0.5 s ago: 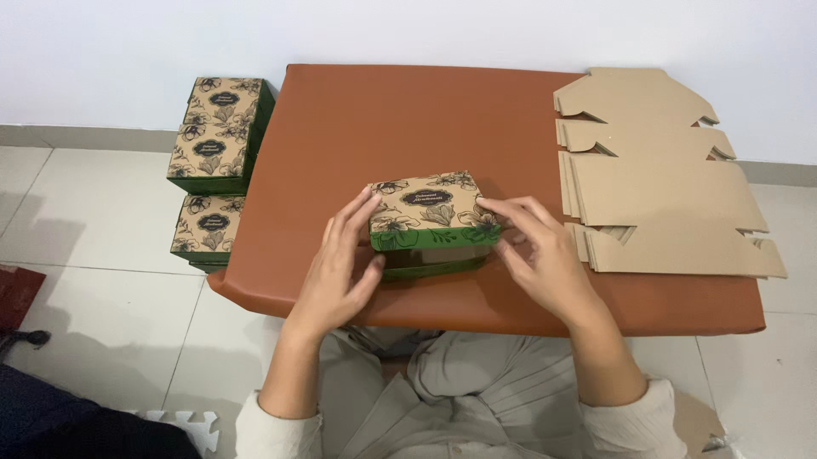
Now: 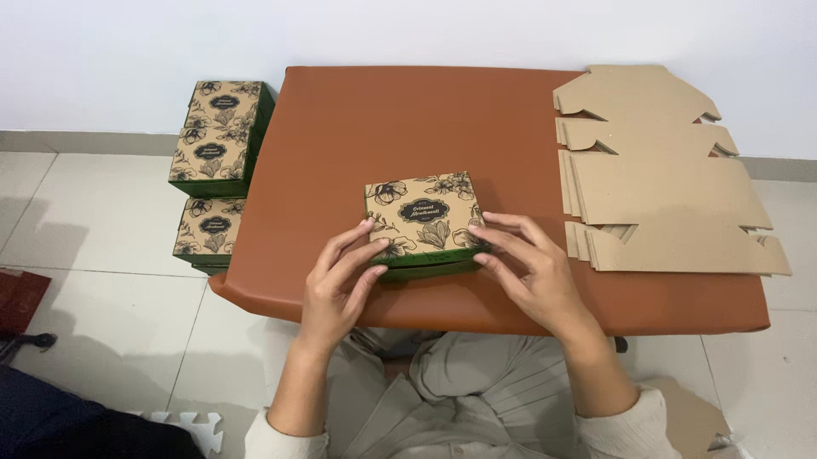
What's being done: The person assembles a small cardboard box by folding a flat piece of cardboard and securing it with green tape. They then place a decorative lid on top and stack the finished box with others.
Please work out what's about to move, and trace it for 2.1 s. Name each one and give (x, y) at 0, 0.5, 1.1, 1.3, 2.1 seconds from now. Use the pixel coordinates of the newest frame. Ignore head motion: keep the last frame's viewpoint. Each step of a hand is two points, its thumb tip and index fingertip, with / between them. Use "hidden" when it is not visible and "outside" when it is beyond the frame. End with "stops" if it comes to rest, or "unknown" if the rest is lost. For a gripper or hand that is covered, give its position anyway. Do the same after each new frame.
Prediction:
left hand: (386, 268)/(389, 244) (389, 269)/(392, 257) (386, 268)/(393, 262) (384, 270)/(388, 259) (382, 266)/(364, 217)
right hand: (477, 258)/(472, 232) (482, 256)/(472, 245) (483, 256)/(468, 251) (480, 260)/(466, 248) (474, 272)/(472, 257)

